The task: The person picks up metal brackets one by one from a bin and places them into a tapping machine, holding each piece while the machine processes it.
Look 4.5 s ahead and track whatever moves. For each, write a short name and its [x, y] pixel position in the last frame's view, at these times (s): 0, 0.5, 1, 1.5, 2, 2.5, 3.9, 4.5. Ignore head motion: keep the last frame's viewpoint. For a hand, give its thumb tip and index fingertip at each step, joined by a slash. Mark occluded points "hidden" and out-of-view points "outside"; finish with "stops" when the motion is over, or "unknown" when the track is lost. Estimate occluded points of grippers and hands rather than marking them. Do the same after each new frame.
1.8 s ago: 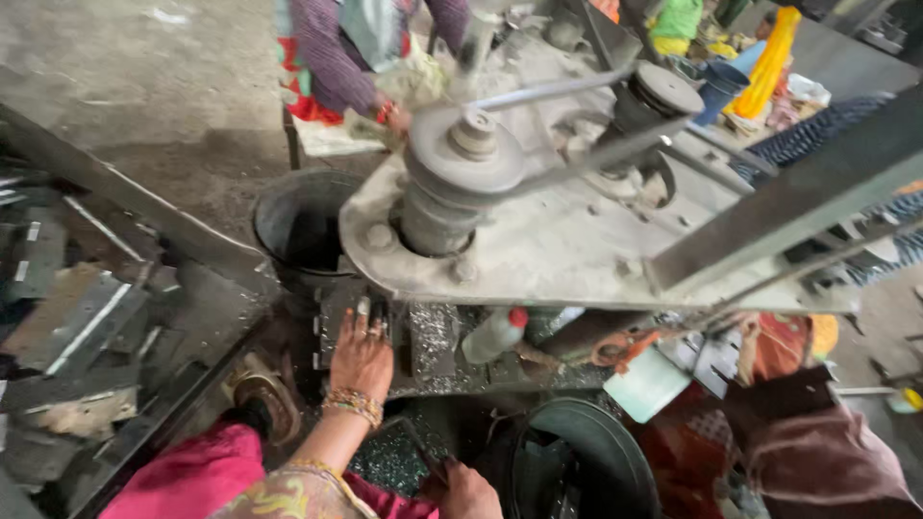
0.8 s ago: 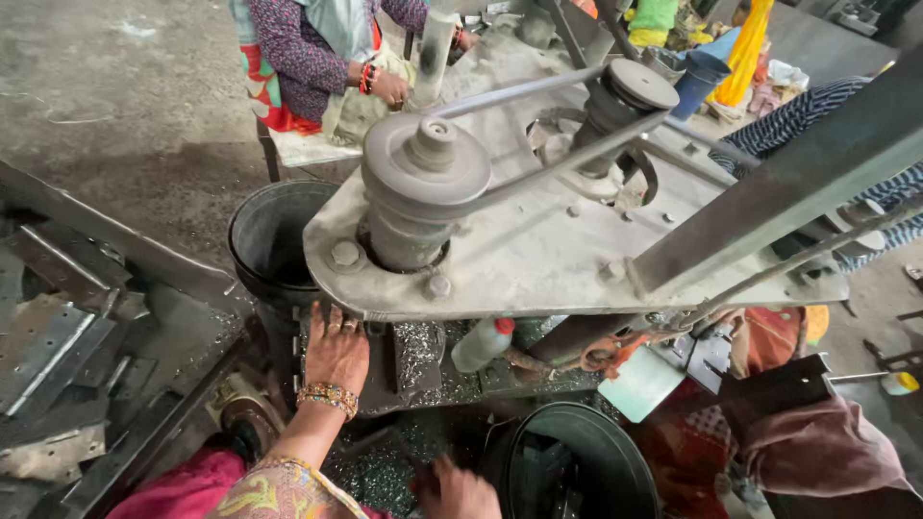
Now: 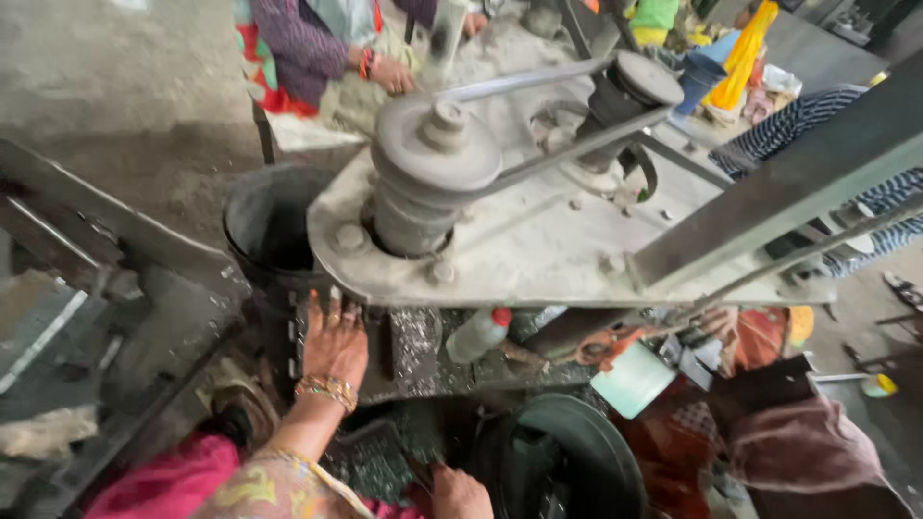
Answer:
bent metal lever handle: [411, 460] [401, 431] [402, 429] [409, 421] [403, 423] [398, 424] [406, 454] [408, 431]
dark steel hinge bracket: hidden hidden hidden [383, 368] [370, 339] [354, 342] [348, 339] [357, 326]
left hand: [360, 332]/[355, 315] [359, 338]/[354, 316] [356, 344]/[352, 324] [361, 393]/[366, 361] [386, 376]/[390, 345] [375, 392]/[357, 357] [345, 405]/[345, 378] [365, 365]/[358, 347]
right hand: [411, 497]/[438, 466] [413, 463]/[438, 446] [412, 445]/[437, 416] [422, 419]/[441, 408] [418, 422]/[438, 404] [414, 418]/[433, 404] [415, 489]/[431, 471] [413, 463]/[438, 445]

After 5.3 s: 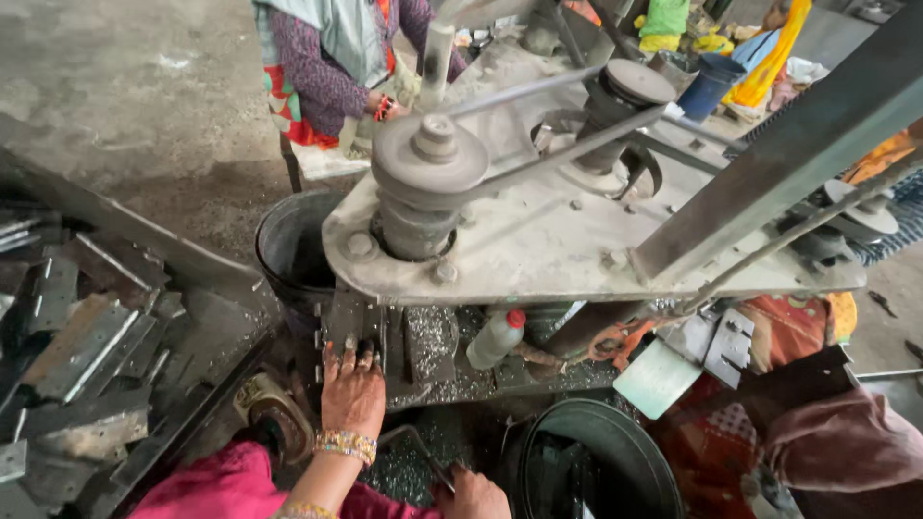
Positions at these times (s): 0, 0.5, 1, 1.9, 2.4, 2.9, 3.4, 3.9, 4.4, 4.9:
bent metal lever handle: [430, 461] [418, 437] [414, 430] [423, 457] [423, 453] [416, 446] [415, 436] [416, 438] [425, 463] [416, 421]
dark steel hinge bracket: [371, 334] [367, 333] [362, 326] [360, 328] [360, 328] [359, 329] [362, 326] [360, 323] [361, 318] [372, 315]
left hand: [374, 373]/[370, 359] [376, 362]/[372, 347] [372, 361]/[368, 343] [371, 360]/[369, 341] [370, 361]/[367, 344] [369, 367]/[366, 351] [374, 363]/[371, 348] [371, 352]/[369, 341] [370, 339]/[367, 323] [367, 390]/[371, 367]
right hand: [438, 494]/[456, 478] [424, 470]/[447, 454] [418, 467]/[448, 446] [429, 484]/[452, 466] [428, 482]/[450, 476] [416, 474]/[446, 464] [420, 471]/[446, 454] [418, 466]/[445, 449] [430, 489]/[446, 473] [423, 432]/[444, 416]

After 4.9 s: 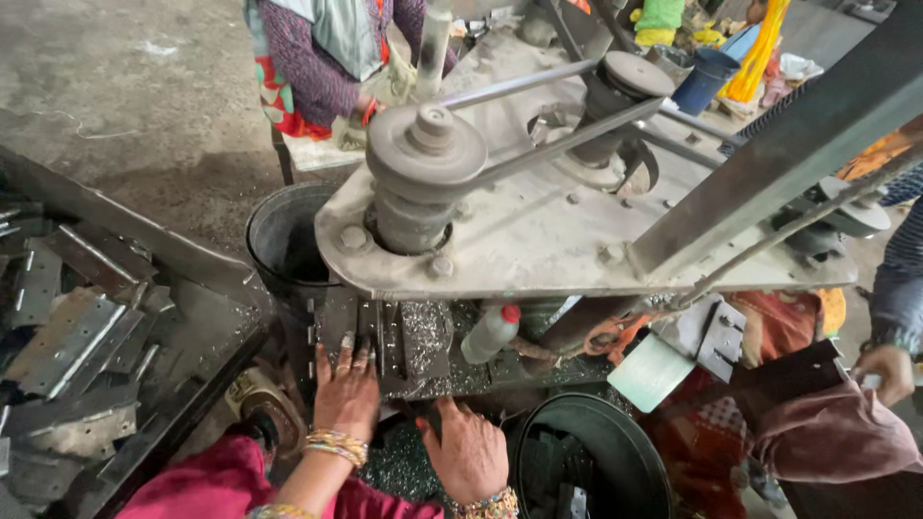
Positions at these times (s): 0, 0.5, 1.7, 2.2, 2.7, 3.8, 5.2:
bent metal lever handle: [414, 412] [404, 409] hidden hidden hidden hidden [429, 447]
dark steel hinge bracket: hidden hidden [109, 323] [146, 327] [168, 327] [378, 384] [372, 339]
left hand: [364, 381]/[369, 358] [363, 376]/[370, 348] [159, 348]/[68, 335] [163, 358]/[120, 344] [191, 343]/[168, 323] [388, 408]/[390, 382] [381, 381]/[373, 364]
right hand: [421, 422]/[442, 407] [417, 414]/[436, 398] [453, 389]/[467, 369] unknown

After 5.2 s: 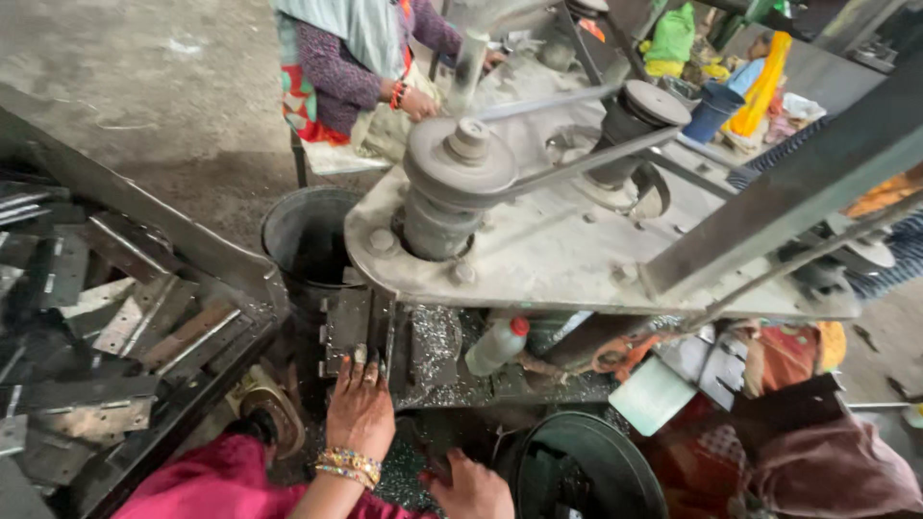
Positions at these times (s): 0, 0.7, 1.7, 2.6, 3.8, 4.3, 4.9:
bent metal lever handle: [430, 458] [425, 435] [431, 454] [422, 424] [432, 420] [431, 419] [427, 449]
dark steel hinge bracket: [378, 346] [379, 336] [382, 322] [383, 326] hidden hidden hidden
left hand: [385, 390]/[377, 372] [385, 369]/[378, 353] [390, 347]/[386, 334] [380, 367]/[379, 341] [401, 395]/[402, 360] [385, 391]/[380, 365] [385, 384]/[380, 365]
right hand: [427, 474]/[452, 465] [427, 459]/[454, 443] [433, 484]/[453, 465] [435, 436]/[450, 419] [447, 424]/[460, 417] [444, 419]/[458, 413] [428, 476]/[456, 459]

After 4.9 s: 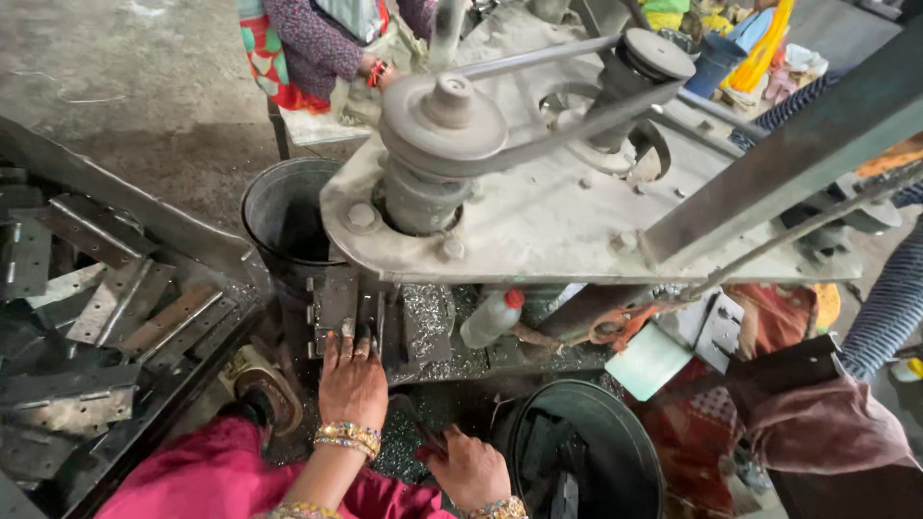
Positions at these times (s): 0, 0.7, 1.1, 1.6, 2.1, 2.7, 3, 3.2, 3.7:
bent metal lever handle: [421, 427] [419, 416] [421, 424] [424, 423] [426, 442] [418, 405] stops
dark steel hinge bracket: [369, 323] [368, 313] [365, 305] [370, 306] [364, 309] [370, 305] stops
left hand: [377, 363]/[370, 343] [371, 353]/[365, 341] [374, 345]/[365, 332] [376, 348]/[368, 338] [376, 352]/[367, 344] [379, 336]/[370, 329] [379, 338]/[369, 330] [379, 337]/[369, 329] [383, 331]/[372, 320]
right hand: [423, 453]/[452, 436] [418, 436]/[449, 419] [431, 457]/[451, 444] [435, 449]/[452, 424] [429, 468]/[451, 456] [415, 425]/[444, 404] [416, 425]/[444, 408] [415, 427]/[444, 409] [423, 436]/[447, 411]

